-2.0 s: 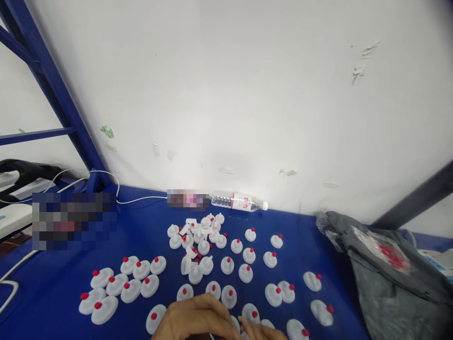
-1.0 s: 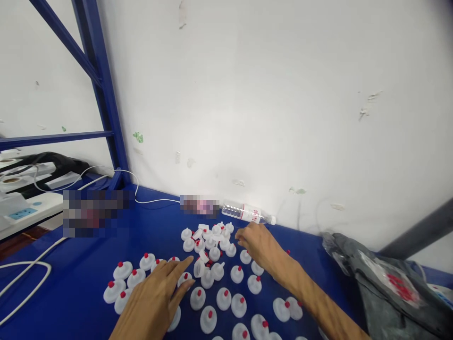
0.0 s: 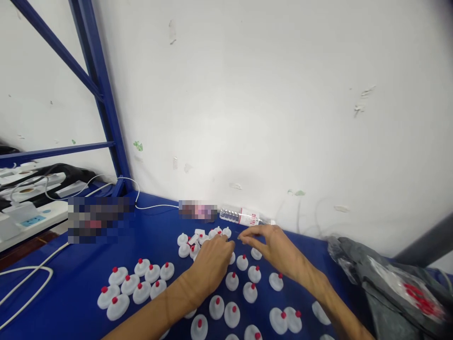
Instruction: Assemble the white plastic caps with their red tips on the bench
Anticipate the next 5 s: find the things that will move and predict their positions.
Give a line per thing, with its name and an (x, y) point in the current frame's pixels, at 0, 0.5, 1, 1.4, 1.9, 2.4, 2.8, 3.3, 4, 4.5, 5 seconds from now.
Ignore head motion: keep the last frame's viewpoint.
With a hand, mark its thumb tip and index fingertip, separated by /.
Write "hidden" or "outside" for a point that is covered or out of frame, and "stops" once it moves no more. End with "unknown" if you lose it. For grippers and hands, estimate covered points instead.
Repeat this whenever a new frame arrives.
white plastic cap: hidden (223, 249) (220, 250) (221, 250) (242, 245) (240, 250) stops
white plastic cap: hidden hidden hidden hidden hidden hidden (230, 234) (251, 226) (249, 231) (236, 242) (231, 251)
left hand: (233, 257)/(231, 252) (228, 247)/(230, 246) (228, 251)/(231, 247) (221, 244)/(222, 238) (203, 248)/(208, 252) (223, 253)/(224, 249) (233, 239)/(230, 237) (227, 256)/(223, 257) (227, 248)/(224, 247) (225, 233)/(223, 232) (229, 240)/(227, 240)
right hand: (243, 238)/(236, 240) (238, 239)/(228, 238) (231, 245)/(223, 247) (229, 245)/(218, 251) (245, 238)/(241, 245) (245, 237)/(242, 238) (231, 258)/(227, 231) (245, 229)/(244, 224) (243, 237)/(243, 227) (232, 255)/(229, 235) (227, 271)/(224, 224)

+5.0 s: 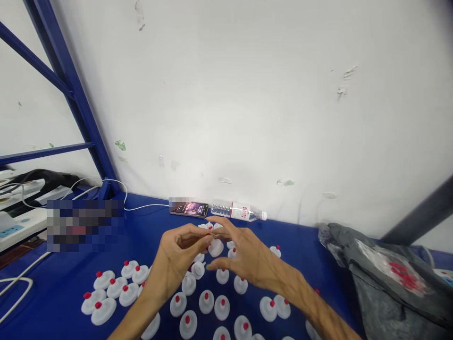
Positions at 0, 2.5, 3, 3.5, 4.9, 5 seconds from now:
white plastic cap: hidden (149, 301) (146, 304) (187, 274) (196, 283) (196, 283)
right hand: (211, 267)/(207, 219) (163, 291)/(165, 291) (159, 297)/(161, 293) (190, 271)/(190, 280) (178, 265)/(179, 270) (176, 268)/(173, 270)

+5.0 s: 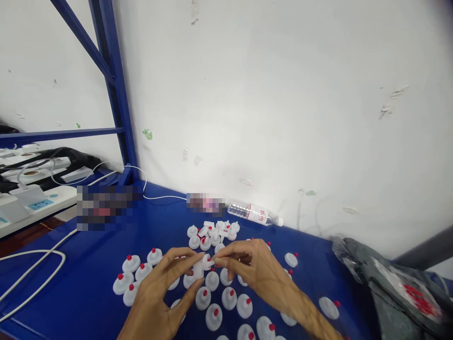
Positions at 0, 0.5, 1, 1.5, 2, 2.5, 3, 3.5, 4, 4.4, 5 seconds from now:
white plastic cap: (201, 266) (202, 271) (193, 249) (190, 257) stops
white plastic cap: hidden hidden hidden hidden (208, 250) (200, 247) (174, 270) (179, 270) (187, 276) (188, 276) (214, 250)
left hand: (197, 278)/(202, 255) (201, 280)/(204, 259) (165, 269)/(168, 257) (162, 271)/(166, 260) (170, 269)/(173, 256) (200, 257)/(198, 241) (180, 275)/(182, 253) (180, 278)/(187, 259) (186, 287)/(190, 261) (183, 285)/(192, 262) (184, 284)/(186, 260)
right hand: (215, 260)/(211, 262) (212, 259)/(200, 265) (195, 244)/(191, 253) (192, 245)/(194, 247) (208, 253)/(207, 246) (213, 244)/(207, 250) (229, 266)/(220, 270) (205, 260)/(201, 267) (196, 270)/(189, 271) (198, 267)/(193, 270) (214, 242)/(213, 257)

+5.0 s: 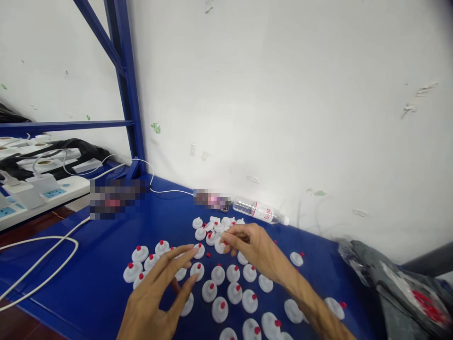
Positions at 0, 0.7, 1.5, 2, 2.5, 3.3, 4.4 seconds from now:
white plastic cap: (222, 245) (224, 261) hidden hidden hidden (226, 261) (226, 261)
white plastic cap: hidden hidden (204, 279) (186, 270) (186, 270) (218, 243) hidden
left hand: (193, 277)/(195, 253) (176, 273)/(184, 263) (202, 293)/(203, 258) (190, 278)/(191, 254) (194, 278)/(191, 250) (174, 267)/(176, 250) (184, 274)/(188, 252)
right hand: (222, 237)/(221, 252) (226, 249)/(223, 261) (211, 272)/(208, 274) (218, 250)/(220, 249) (208, 248)/(206, 253) (218, 234)/(219, 245) (196, 244)/(196, 252)

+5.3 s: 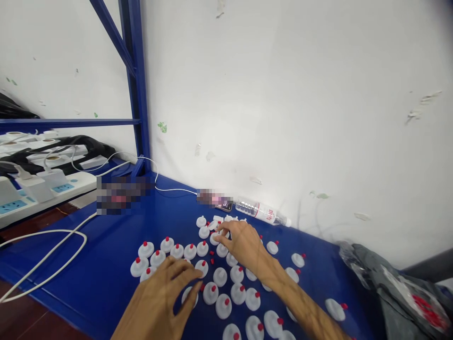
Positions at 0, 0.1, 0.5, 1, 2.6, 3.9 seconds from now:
white plastic cap: hidden hidden (230, 236) (258, 275) (225, 285) (190, 227)
left hand: (197, 280)/(203, 274) (196, 287)/(208, 283) (194, 286)/(205, 287) (195, 289)/(206, 283) unknown
right hand: (217, 237)/(217, 232) (217, 236)/(217, 237) (237, 235)/(240, 240) (251, 267)/(254, 274) (219, 303)/(219, 256) (226, 228)/(218, 230)

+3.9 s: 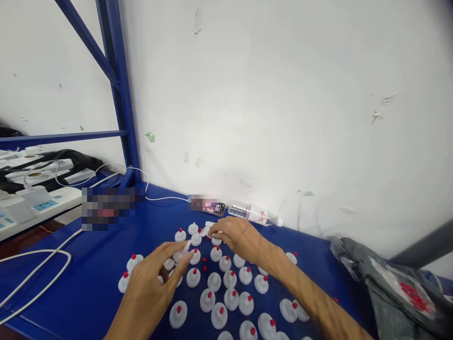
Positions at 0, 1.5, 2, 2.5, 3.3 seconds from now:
white plastic cap: hidden (184, 276) (216, 239) (227, 249) hidden
left hand: (191, 253)/(191, 246) (194, 283)/(187, 254) (182, 277)/(177, 246) (172, 271)/(176, 256) (195, 295)/(195, 261)
right hand: (215, 234)/(208, 237) (194, 269)/(193, 272) (220, 235)/(215, 242) (227, 240)/(227, 246) (211, 270)/(210, 267)

